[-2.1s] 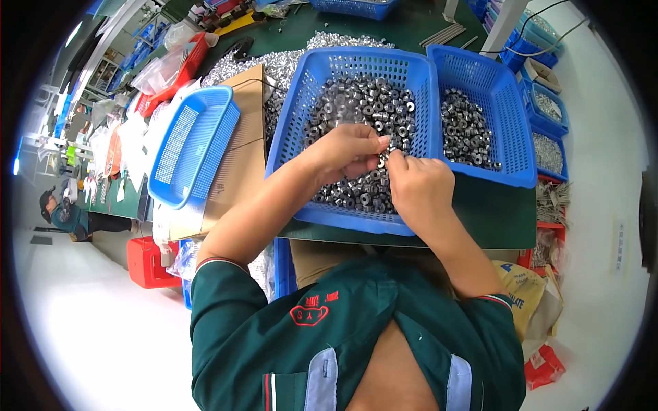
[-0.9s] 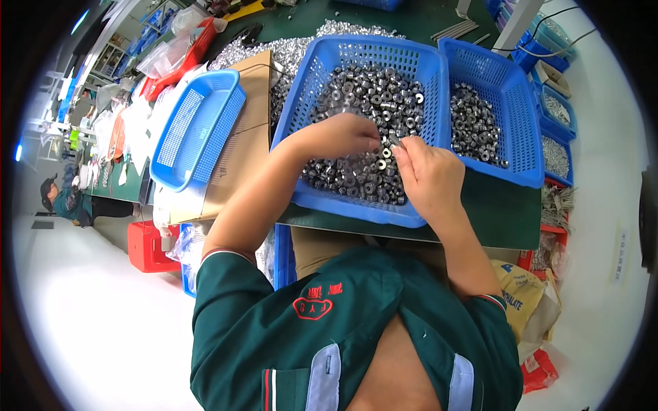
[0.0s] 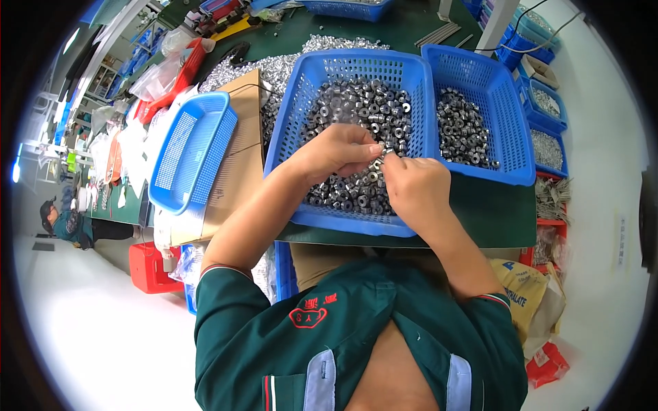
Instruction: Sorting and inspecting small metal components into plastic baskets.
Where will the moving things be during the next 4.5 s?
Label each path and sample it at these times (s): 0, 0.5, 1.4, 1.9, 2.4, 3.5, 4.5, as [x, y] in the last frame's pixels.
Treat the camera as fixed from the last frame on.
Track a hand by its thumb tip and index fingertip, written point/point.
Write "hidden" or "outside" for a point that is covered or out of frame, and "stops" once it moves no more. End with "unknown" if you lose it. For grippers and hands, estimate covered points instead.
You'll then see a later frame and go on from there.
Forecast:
small metal scraper blade: [387, 153] [367, 165] [382, 154] [390, 148] [387, 154] [380, 158] [379, 153]
left hand: [379, 146]/[372, 156] [377, 131]/[380, 143] [487, 153]/[495, 153] [353, 154]/[355, 144] [339, 171]/[338, 166] [375, 142]/[376, 154] [356, 171]/[359, 167]
right hand: [384, 167]/[394, 173] [370, 175]/[381, 175] [362, 180]/[358, 161] [388, 155]/[392, 160] [386, 160]/[390, 161] [382, 168]/[389, 167] [383, 160]/[390, 164]

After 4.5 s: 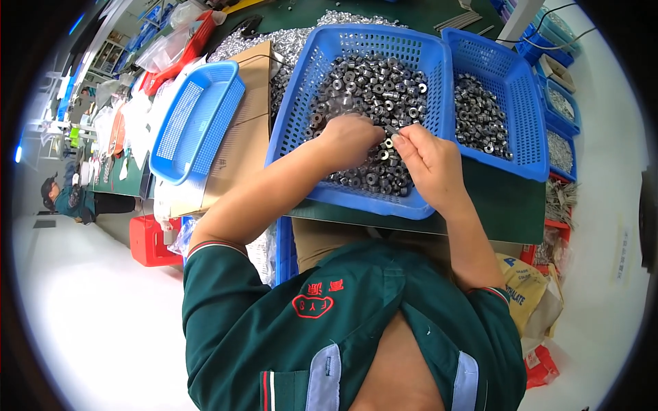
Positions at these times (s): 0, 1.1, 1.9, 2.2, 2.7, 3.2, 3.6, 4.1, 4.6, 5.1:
small metal scraper blade: [392, 130] [388, 139] [401, 131] [397, 133] [405, 126] [392, 133] [394, 138] [399, 129] stops
small metal ring nut: hidden hidden hidden hidden [397, 124] [386, 126] [390, 132] [373, 110] hidden hidden
left hand: [366, 149]/[369, 145] [383, 124]/[383, 129] [383, 119]/[387, 123] [392, 173]/[389, 158] [392, 121]/[400, 126] [386, 113]/[390, 121] [391, 119]/[388, 131] [377, 96]/[385, 108] [381, 176]/[379, 168] [381, 105]/[397, 111]

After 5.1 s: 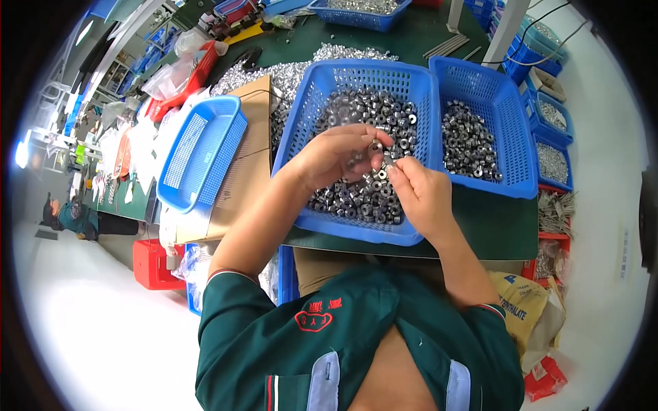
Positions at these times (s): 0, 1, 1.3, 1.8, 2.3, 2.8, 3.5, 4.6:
small metal scraper blade: [389, 162] [397, 152] [400, 154] [398, 156] [396, 156] [383, 166] [369, 169] [385, 151]
small metal ring nut: hidden hidden hidden hidden [378, 153] [378, 160] [360, 160] hidden
left hand: [371, 138]/[387, 143] [380, 137]/[382, 143] [389, 192]/[388, 187] [388, 194]/[383, 192] [374, 144]/[382, 146] [377, 150]/[378, 159] [369, 131]/[368, 143] [440, 96]/[441, 88]
right hand: [391, 168]/[397, 173] [397, 161]/[402, 168] [399, 162]/[403, 168] [397, 163]/[402, 168] [395, 165]/[400, 170] [385, 174]/[393, 176] [373, 181]/[385, 186] [386, 166]/[390, 167]

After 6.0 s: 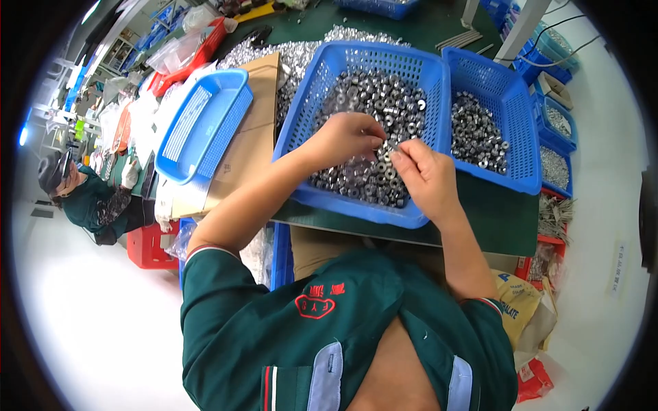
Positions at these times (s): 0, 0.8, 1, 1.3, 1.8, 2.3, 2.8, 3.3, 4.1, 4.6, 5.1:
small metal ring nut: hidden hidden hidden hidden hidden hidden [383, 129] [391, 144] hidden hidden hidden
left hand: [380, 143]/[381, 142] [386, 130]/[389, 132] [389, 128]/[389, 135] [392, 124]/[393, 130] [379, 170]/[370, 161] [375, 174]/[370, 169] [383, 117]/[392, 124] [392, 135]/[387, 143] [383, 150]/[379, 148] [373, 170]/[379, 162] [375, 170]/[378, 164]

